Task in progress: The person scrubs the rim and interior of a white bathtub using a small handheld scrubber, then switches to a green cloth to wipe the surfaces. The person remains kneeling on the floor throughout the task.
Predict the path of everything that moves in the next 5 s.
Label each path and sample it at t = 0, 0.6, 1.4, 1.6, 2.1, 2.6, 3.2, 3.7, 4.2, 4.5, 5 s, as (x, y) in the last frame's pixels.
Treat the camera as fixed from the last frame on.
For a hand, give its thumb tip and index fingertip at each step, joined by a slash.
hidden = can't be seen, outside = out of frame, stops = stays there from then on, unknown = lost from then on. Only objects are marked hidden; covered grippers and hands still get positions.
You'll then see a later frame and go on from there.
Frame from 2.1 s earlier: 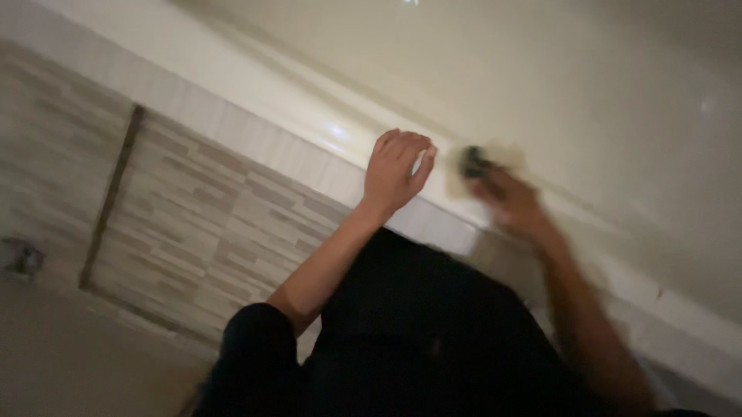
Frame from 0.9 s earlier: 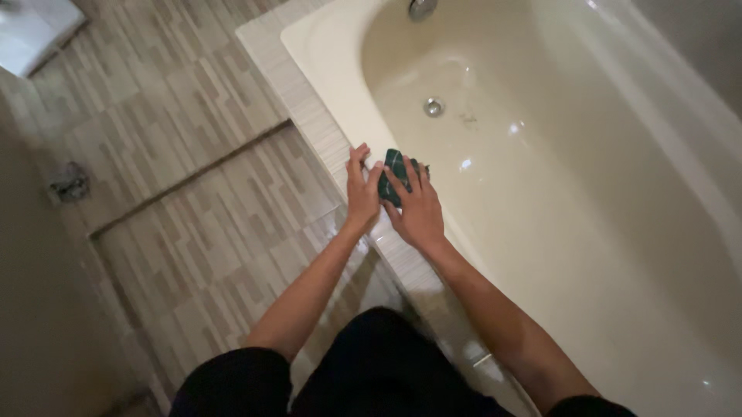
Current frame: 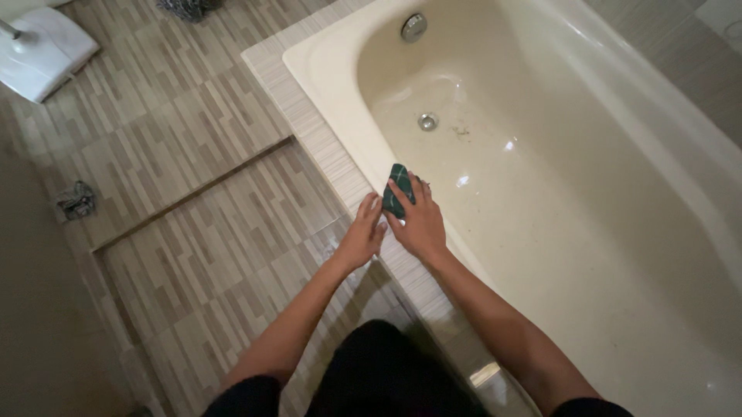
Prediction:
dark green checked cloth: (400, 191) (399, 194) (367, 147) (364, 149) (364, 147) (362, 146) (364, 150) (372, 161) (349, 112) (325, 31) (327, 96)
left hand: (386, 228)/(381, 198) (369, 223)/(371, 202) (364, 277)/(366, 268) (359, 324)/(366, 320) (348, 336)/(360, 319) (347, 343)/(357, 328) (345, 311)/(352, 305) (340, 154)/(333, 142) (307, 81)/(298, 73) (311, 76)/(292, 68) (294, 77)/(276, 67)
right hand: (387, 216)/(390, 183) (384, 215)/(389, 185) (351, 173)/(353, 140) (351, 174)/(352, 142) (349, 172)/(351, 140) (348, 171)/(350, 139) (346, 176)/(353, 146) (358, 187)/(360, 154) (336, 136)/(335, 106) (310, 53)/(311, 28) (319, 123)/(312, 92)

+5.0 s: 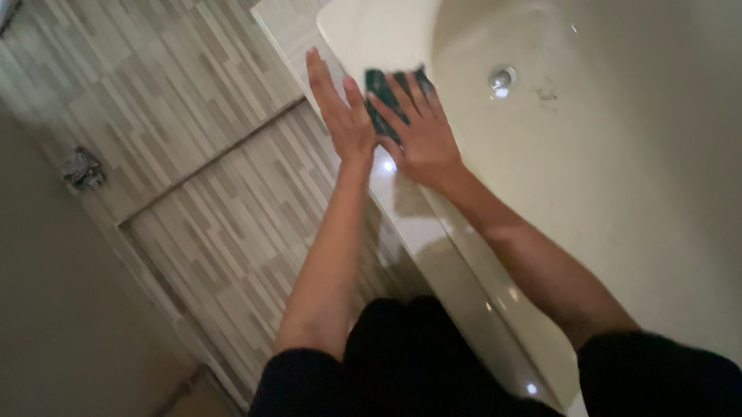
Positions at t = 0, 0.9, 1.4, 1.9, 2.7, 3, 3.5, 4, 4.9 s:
dark green checked cloth: (393, 100) (442, 4) outside (447, 12) outside outside outside outside outside
left hand: (346, 78)/(314, 50) (427, 12)/outside outside outside outside outside outside outside outside
right hand: (381, 140)/(372, 94) (440, 2)/outside (460, 20)/outside (438, 10)/outside outside outside (500, 22)/outside outside outside

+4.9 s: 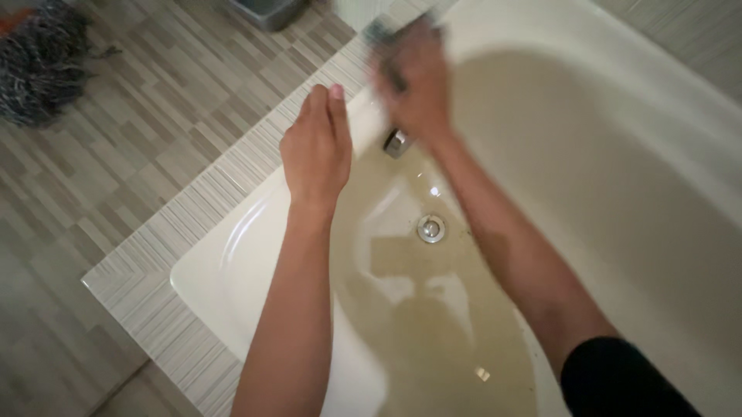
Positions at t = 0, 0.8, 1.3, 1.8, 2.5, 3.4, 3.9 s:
dark green checked cloth: (401, 46) (449, 20) (411, 52) (468, 19) (328, 111) (336, 103) (371, 68)
left hand: (336, 88)/(332, 103) (348, 84)/(334, 124) (345, 88)/(332, 89) (349, 98)/(341, 111) (281, 83)/(288, 110) (292, 82)/(312, 126) (296, 78)/(315, 125)
right hand: (377, 73)/(385, 52) (422, 34)/(433, 26) (394, 86)/(391, 58) (450, 11)/(461, 1) (317, 151)/(311, 118) (325, 139)/(321, 113) (350, 106)/(355, 80)

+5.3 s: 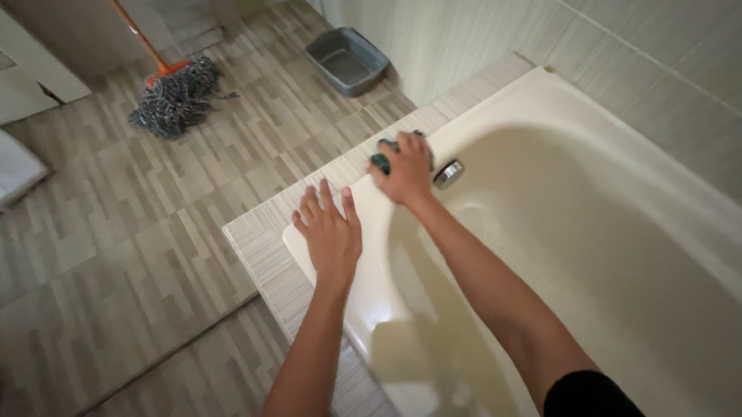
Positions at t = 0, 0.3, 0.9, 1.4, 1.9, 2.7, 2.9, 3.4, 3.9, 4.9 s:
dark green checked cloth: (394, 155) (347, 190) (370, 291) outside outside outside outside outside outside outside
left hand: (348, 193)/(322, 182) (294, 205)/(291, 190) (322, 283)/(314, 253) outside/(498, 408) outside/(391, 411) outside outside outside outside outside
right hand: (369, 166)/(380, 150) (324, 209)/(330, 186) (341, 334)/(339, 296) outside outside outside outside outside outside outside

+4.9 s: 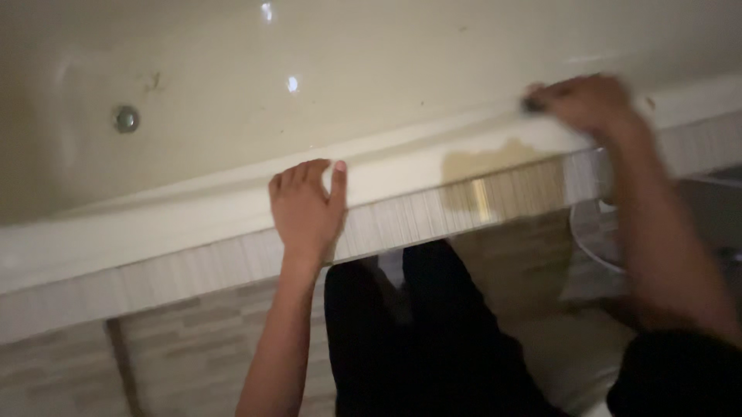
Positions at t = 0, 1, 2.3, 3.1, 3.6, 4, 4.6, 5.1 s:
dark green checked cloth: (534, 104) (490, 103) (145, 109) (71, 104) (109, 121) outside (17, 103) outside
left hand: (338, 164)/(326, 163) (251, 126)/(235, 122) (27, 147)/(12, 147) (44, 141)/(25, 144) (39, 150)/(9, 149) outside outside outside
right hand: (519, 98)/(539, 97) (475, 118)/(496, 123) (166, 130)/(155, 110) (73, 113)/(78, 93) (133, 134)/(112, 126) outside (17, 94)/(25, 97) outside

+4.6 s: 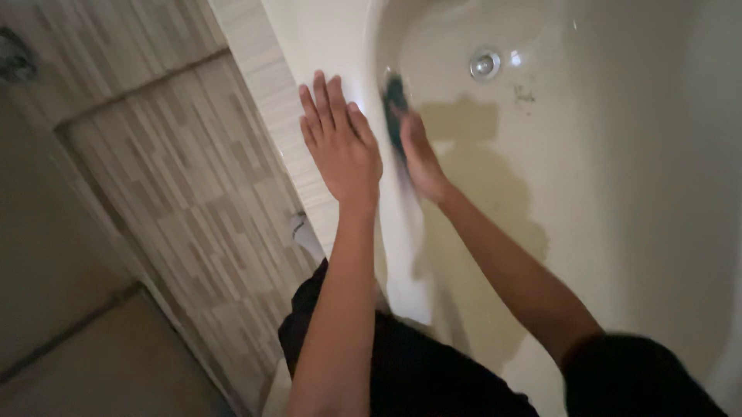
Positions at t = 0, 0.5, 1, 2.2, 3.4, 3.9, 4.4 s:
dark green checked cloth: (395, 114) (384, 92) (419, 218) outside (388, 69) (433, 205) (384, 74)
left hand: (353, 111)/(337, 83) (349, 110)/(337, 80) (355, 126)/(344, 97) (344, 121)/(328, 94) (370, 120)/(357, 98) (370, 121)/(359, 98) (351, 125)/(354, 111)
right hand: (407, 127)/(399, 107) (380, 125)/(387, 88) (408, 254)/(405, 221) outside (400, 52)/(400, 39) (437, 224)/(440, 203) (386, 96)/(393, 70)

